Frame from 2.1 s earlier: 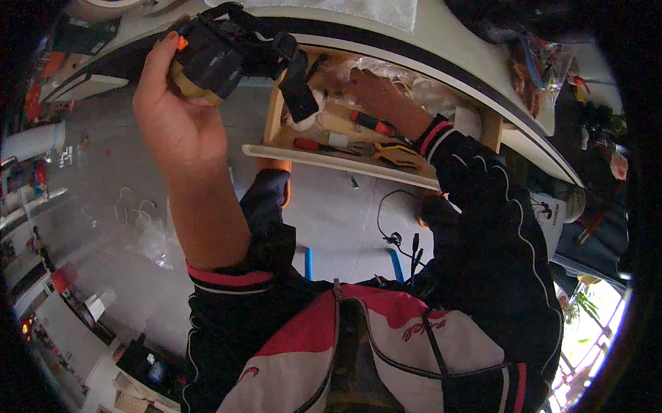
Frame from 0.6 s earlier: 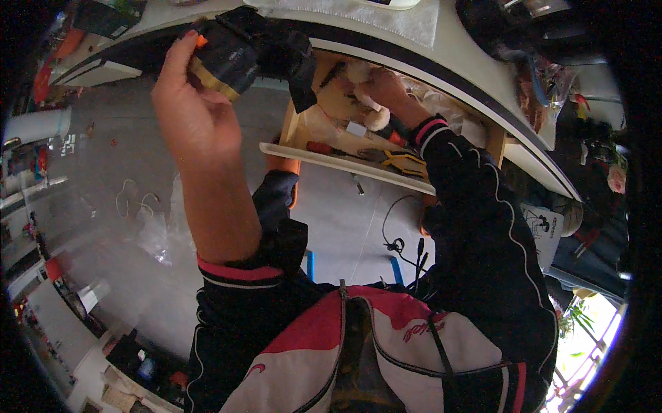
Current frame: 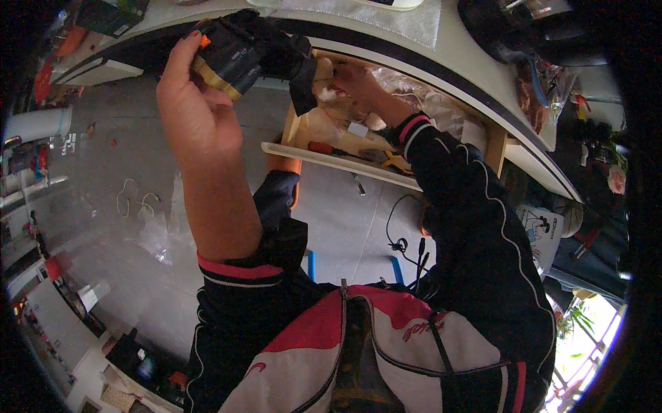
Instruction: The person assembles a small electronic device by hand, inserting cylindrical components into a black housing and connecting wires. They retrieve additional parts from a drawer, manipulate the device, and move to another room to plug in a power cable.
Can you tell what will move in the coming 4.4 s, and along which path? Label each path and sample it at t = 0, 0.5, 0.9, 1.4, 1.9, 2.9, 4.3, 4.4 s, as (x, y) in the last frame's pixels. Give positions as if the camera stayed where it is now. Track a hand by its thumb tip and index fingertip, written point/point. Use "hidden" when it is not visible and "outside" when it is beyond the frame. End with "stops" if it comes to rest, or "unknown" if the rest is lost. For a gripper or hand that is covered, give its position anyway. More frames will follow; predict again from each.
black and gold headlamp with strap: (232, 57) (236, 57) (232, 58) (225, 59) (225, 61) (236, 62) (444, 143) (443, 142)
small orange button cap: (205, 40) (209, 38) (205, 41) (198, 45) (200, 45) (213, 44) (442, 139) (441, 138)
clear plastic bag: (323, 127) (327, 107) (331, 90) (337, 88) (346, 78) (393, 82) stops
left hand: (191, 39)/(202, 33) (194, 37)/(204, 34) (188, 38)/(199, 35) (185, 42)/(195, 38) (185, 40)/(197, 32) (200, 37)/(212, 30) (441, 150)/(449, 105) (440, 151)/(449, 107)
right hand: (329, 94)/(336, 79) (328, 125)/(324, 118) (343, 99)/(340, 97) (354, 97)/(337, 84) (362, 92)/(344, 76) (325, 138)/(319, 123) (456, 153)/(442, 134) (453, 152)/(441, 133)

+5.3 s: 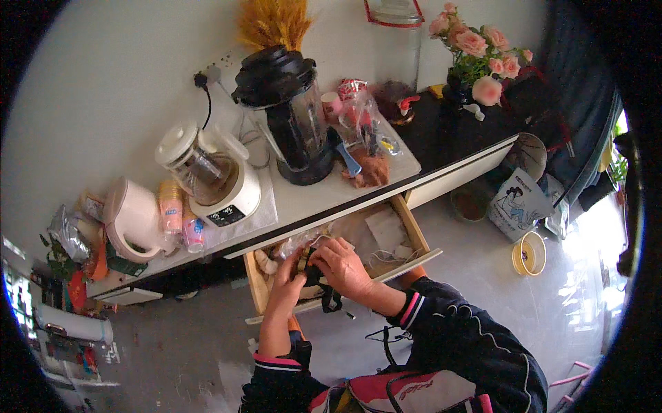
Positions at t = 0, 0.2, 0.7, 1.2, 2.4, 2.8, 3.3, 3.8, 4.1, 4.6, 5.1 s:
black and gold headlamp with strap: (311, 268) (315, 262) (316, 273) (292, 258) (296, 266) (298, 266) (293, 265) (290, 266) stops
small orange button cap: hidden hidden hidden (284, 255) hidden hidden (302, 254) stops
left hand: (304, 274)/(301, 250) (307, 272)/(305, 246) (317, 266)/(308, 248) (285, 259)/(271, 248) (289, 264)/(277, 252) (290, 261)/(283, 250) (280, 262)/(273, 250) (280, 267)/(271, 251) (277, 265)/(269, 251) stops
right hand: (318, 262)/(318, 257) (322, 260)/(321, 254) (325, 261)/(320, 256) (315, 260)/(315, 251) (305, 268)/(303, 257) (307, 266)/(305, 259) (306, 250)/(303, 255) (305, 254)/(299, 254) stops

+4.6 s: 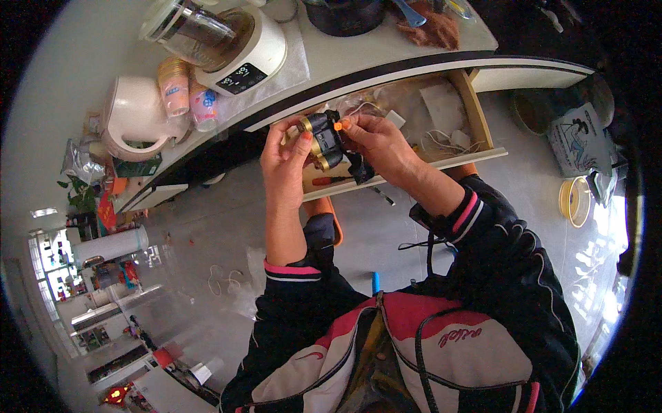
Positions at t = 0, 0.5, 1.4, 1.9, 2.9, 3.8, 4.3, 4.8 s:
black and gold headlamp with strap: (325, 139) (321, 139) (328, 136) (338, 140) (331, 133) (341, 132) (343, 131) (350, 137)
small orange button cap: (338, 126) (336, 125) hidden hidden hidden hidden (344, 151) (350, 153)
left hand: (306, 134)/(299, 118) (300, 135)/(293, 117) (317, 131)/(311, 122) (329, 135)/(322, 125) (331, 141)/(314, 120) (337, 144)/(323, 116) (337, 142)/(320, 114) (339, 144)/(331, 122)
right hand: (345, 123)/(336, 129) (345, 121)/(336, 125) (346, 149)/(341, 140) (358, 154)/(350, 143) (352, 152)/(341, 141) (340, 143)/(344, 127) (342, 143)/(346, 123) (347, 145)/(349, 137)

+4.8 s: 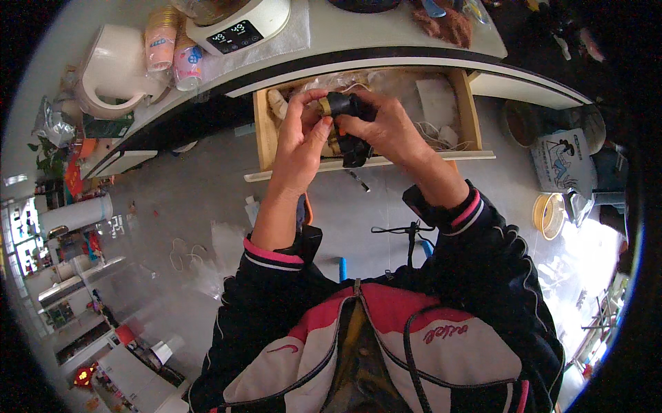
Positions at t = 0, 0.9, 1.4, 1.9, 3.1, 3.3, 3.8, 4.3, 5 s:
black and gold headlamp with strap: (343, 114) (328, 103) (290, 101) (294, 104) (319, 101) (319, 101) (313, 99) (308, 100) (302, 103)
small orange button cap: (341, 131) (334, 138) (331, 142) (323, 141) (325, 121) hidden hidden hidden (300, 116)
left hand: (331, 119)/(325, 95) (320, 110)/(310, 84) (276, 101)/(262, 82) (283, 104)/(267, 82) (315, 114)/(300, 88) (315, 113)/(298, 88) (308, 113)/(289, 93) (308, 115)/(292, 86) (301, 116)/(283, 88)
right hand: (340, 122)/(341, 114) (344, 118)/(343, 102) (335, 132)/(337, 131) (328, 142)/(320, 133) (329, 114)/(331, 114) (330, 117)/(331, 113) (332, 136)/(319, 113) (330, 138)/(318, 114) (327, 143)/(314, 120)

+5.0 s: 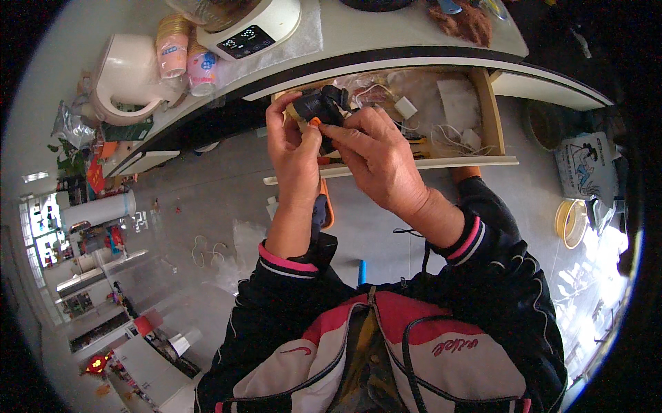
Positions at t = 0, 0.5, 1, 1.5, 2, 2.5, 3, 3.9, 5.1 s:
black and gold headlamp with strap: (317, 108) (323, 106) (324, 104) (323, 104) (335, 102) (331, 103) (341, 107) (332, 117) (329, 116)
left hand: (317, 122)/(297, 93) (321, 125)/(299, 93) (325, 122)/(302, 92) (330, 120)/(302, 92) (330, 120)/(313, 90) (326, 120)/(311, 90) (334, 126)/(320, 94) (318, 131)/(304, 99) (322, 132)/(307, 100)
right hand: (343, 149)/(329, 126) (346, 152)/(331, 127) (347, 142)/(337, 124) (347, 143)/(339, 124) (362, 141)/(346, 117) (348, 123)/(349, 115) (347, 124)/(348, 108) (333, 130)/(339, 110) (336, 129)/(329, 115)

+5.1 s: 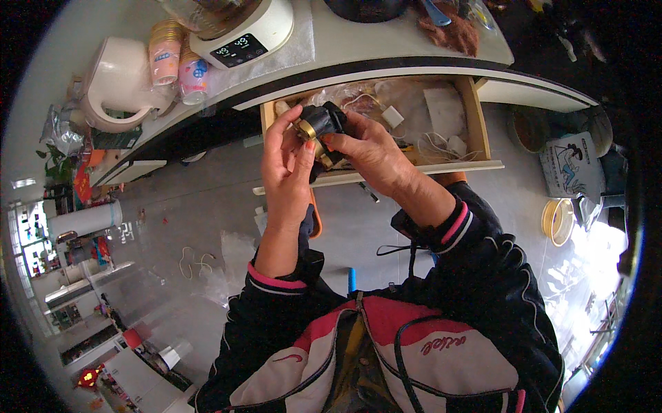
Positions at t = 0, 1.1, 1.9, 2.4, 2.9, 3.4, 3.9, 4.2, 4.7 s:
black and gold headlamp with strap: (321, 126) (319, 146) (311, 135) (302, 133) (291, 142) (287, 159) (258, 136) (258, 138) (258, 132)
small orange button cap: hidden (318, 145) (317, 141) (307, 141) (295, 146) (278, 160) (241, 139) (242, 137) (247, 131)
white charger with cable: (392, 117) (392, 117) (392, 117) (392, 117) (392, 117) (392, 117) (376, 108) (378, 108) (364, 112)
left hand: (314, 142)/(299, 110) (309, 141)/(298, 126) (316, 144)/(289, 114) (306, 142)/(277, 110) (294, 146)/(276, 123) (276, 158)/(281, 135) (230, 139)/(238, 133) (231, 139)/(240, 132) (233, 136)/(242, 129)
right hand: (328, 138)/(320, 125) (339, 146)/(327, 115) (327, 144)/(324, 132) (316, 143)/(313, 133) (305, 150)/(304, 139) (291, 160)/(288, 149) (373, 113)/(375, 110) (369, 117)/(372, 115) (358, 116)/(354, 104)

